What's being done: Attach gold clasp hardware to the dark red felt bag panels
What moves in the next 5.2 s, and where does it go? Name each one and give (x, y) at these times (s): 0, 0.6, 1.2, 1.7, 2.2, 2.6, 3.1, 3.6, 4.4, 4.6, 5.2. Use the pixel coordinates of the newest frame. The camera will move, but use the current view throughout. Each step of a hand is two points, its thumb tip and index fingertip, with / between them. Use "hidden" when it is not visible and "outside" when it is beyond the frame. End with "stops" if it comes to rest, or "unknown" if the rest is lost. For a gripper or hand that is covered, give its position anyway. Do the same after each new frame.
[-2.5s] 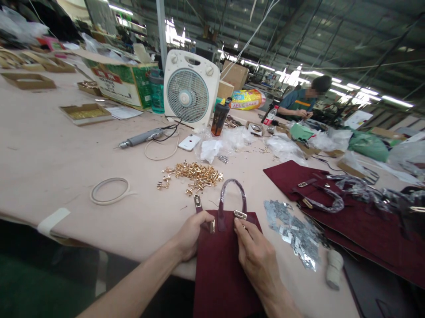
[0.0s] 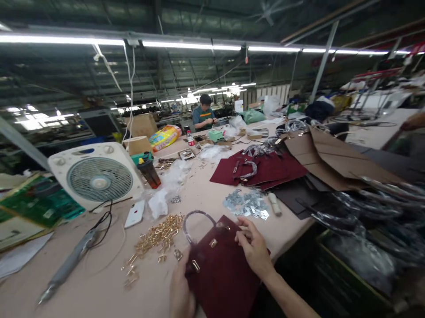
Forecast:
dark red bag panel with handle and beige backing: (222, 269) (229, 276) (279, 262) (279, 279) (254, 282) (252, 281) (247, 283) (229, 274) (229, 264) (234, 256) (232, 263)
left hand: (193, 250)/(195, 242) (193, 257)/(199, 247) (216, 251)/(214, 238) (231, 259)/(239, 247) (211, 260)/(212, 245) (212, 253)/(211, 244) (208, 256)/(205, 245) (194, 254)/(173, 246) (202, 259)/(203, 243) (207, 258)/(202, 243) (209, 256)/(203, 244)
right hand: (239, 230)/(238, 220) outside/(205, 264) (287, 276)/(272, 221) (308, 262)/(294, 232) (279, 262)/(270, 228) (275, 266)/(265, 231) (262, 247)/(257, 230) (237, 227)/(239, 214) (235, 228)/(231, 225) (242, 223)/(240, 215) (268, 215)/(262, 210)

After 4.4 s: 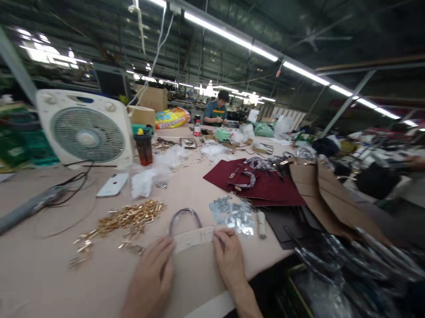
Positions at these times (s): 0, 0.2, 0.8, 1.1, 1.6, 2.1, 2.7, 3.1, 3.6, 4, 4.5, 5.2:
dark red bag panel with handle and beige backing: (198, 276) (206, 268) (201, 275) (195, 280) (198, 281) (190, 288) (190, 289) (189, 288) (191, 285) (192, 284) (188, 287) (188, 285)
small silver backing plate: hidden hidden hidden hidden (233, 229) (188, 241) (190, 239) (190, 238) (188, 242) (185, 243) stops
left hand: (170, 259)/(176, 242) (176, 259)/(176, 241) (179, 259)/(176, 242) (175, 260)/(177, 245) (196, 254)/(190, 235) (190, 252)/(186, 236) (183, 242)/(188, 236) (183, 244)/(188, 237) (196, 257)/(190, 234) (180, 237)/(184, 235) (185, 234)/(183, 237) (181, 234)/(182, 238)
right hand: (216, 237)/(213, 232) (226, 235)/(226, 225) (253, 235)/(248, 227) (249, 237)/(249, 236) (232, 232)/(232, 228) (187, 238)/(188, 241) (187, 235)/(190, 238) (189, 232)/(192, 236) (185, 240)/(185, 244) (185, 242)/(186, 246) (191, 247)/(184, 253) (187, 242)/(183, 246)

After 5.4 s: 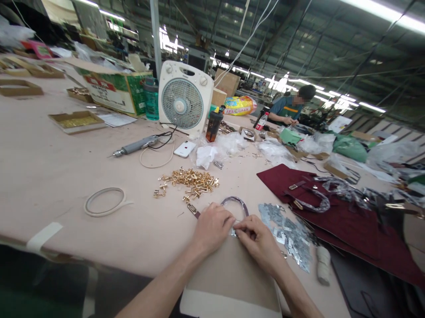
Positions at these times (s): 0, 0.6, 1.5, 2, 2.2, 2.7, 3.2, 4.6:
dark red bag panel with handle and beige backing: (231, 271) (254, 266) (248, 265) (241, 267) (242, 272) (234, 265) stops
small silver backing plate: hidden hidden hidden hidden (313, 235) (272, 230) (268, 237) (260, 237)
left hand: (235, 218)/(234, 224) (238, 220)/(234, 218) (240, 218)/(236, 219) (238, 219)/(238, 218) (241, 227)/(247, 220) (269, 258)/(262, 237) (271, 250)/(264, 241) (274, 254)/(263, 235)
right hand: (240, 230)/(236, 230) (290, 240)/(282, 230) (306, 238)/(311, 241) (318, 241)/(312, 234) (315, 241)/(307, 233) (281, 236)/(274, 227) (279, 237)/(270, 229) (267, 238)/(262, 233)

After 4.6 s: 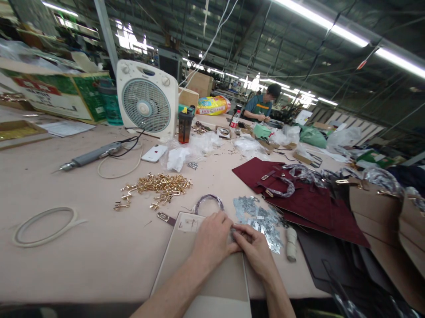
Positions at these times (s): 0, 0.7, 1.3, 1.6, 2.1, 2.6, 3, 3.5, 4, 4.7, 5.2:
dark red bag panel with handle and beige backing: (203, 263) (207, 257) (204, 261) (205, 258) (202, 260) (205, 276) (196, 273) (194, 276) (197, 277) (200, 272) (205, 272)
small silver backing plate: hidden hidden hidden hidden (254, 210) (234, 213) (212, 216) (186, 227) (182, 232) (180, 232) (185, 228)
left hand: (242, 245)/(233, 229) (238, 240)/(235, 229) (238, 248)/(234, 231) (238, 248)/(234, 231) (238, 247)/(235, 232) (213, 244)/(217, 225) (179, 245)/(184, 231) (180, 239)/(181, 236) (186, 254)/(185, 222) (183, 243)/(186, 222) (186, 240)/(191, 224)
right hand: (235, 232)/(232, 227) (253, 234)/(248, 227) (254, 216)/(250, 211) (255, 212)/(250, 205) (256, 211)/(255, 211) unknown

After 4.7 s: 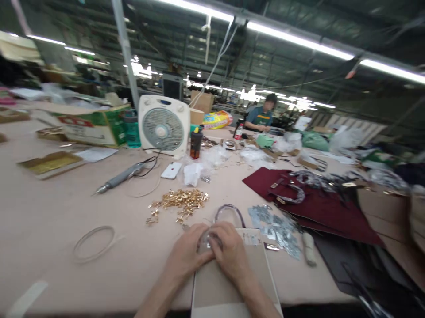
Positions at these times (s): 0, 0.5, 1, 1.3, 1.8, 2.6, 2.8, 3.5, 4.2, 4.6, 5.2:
stubby off-white pressing tool: (309, 248) (310, 246) (312, 244) (277, 222) (263, 226) (261, 241) (274, 233) (261, 239) (269, 232) (262, 240) (256, 226)
left hand: (212, 250)/(213, 230) (217, 245)/(219, 231) (262, 272)/(262, 251) (259, 264)/(262, 249) (258, 260)/(259, 255) (260, 253)/(254, 230) (262, 256)/(254, 231) (261, 255)/(253, 234) (262, 257)/(254, 231) (256, 255)/(251, 226) (235, 249)/(237, 245)
right hand: (213, 238)/(208, 234) (314, 230)/(319, 227) (313, 233)/(307, 232) (288, 207)/(274, 206) (272, 206)/(267, 214) (263, 231)/(260, 243) (288, 220)/(281, 229) (268, 226)/(263, 240) (276, 214)/(272, 229) (270, 219)/(265, 230) (266, 203)/(261, 213)

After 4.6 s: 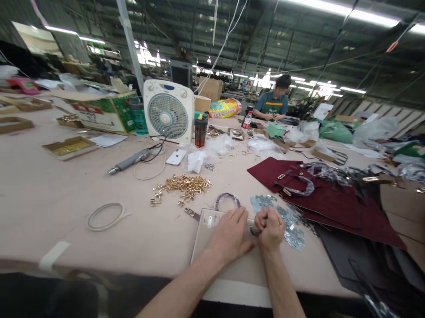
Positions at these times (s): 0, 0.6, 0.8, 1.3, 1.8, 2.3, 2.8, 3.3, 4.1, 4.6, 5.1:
stubby off-white pressing tool: (259, 228) (252, 214) (239, 216) (237, 215) (234, 219) (235, 223) (229, 215) (222, 219) (250, 225) (247, 223) (257, 226)
left hand: (252, 242)/(249, 214) (231, 235)/(233, 231) (231, 234)/(232, 231) (232, 230)/(229, 231) (231, 230)/(228, 230) (227, 227)/(229, 215) (229, 230)/(231, 217) (224, 230)/(230, 221) (228, 227)/(232, 214) (225, 225)/(232, 213) (224, 227)/(234, 216)
right hand: (269, 208)/(263, 219) (265, 191)/(260, 201) (249, 190)/(244, 199) (244, 190)/(240, 200) (240, 199)/(237, 212) (246, 208)/(242, 218) (236, 192)/(230, 204) (217, 208)/(220, 224) (240, 225)/(237, 222) (238, 226)/(235, 225) (266, 203)/(260, 213)

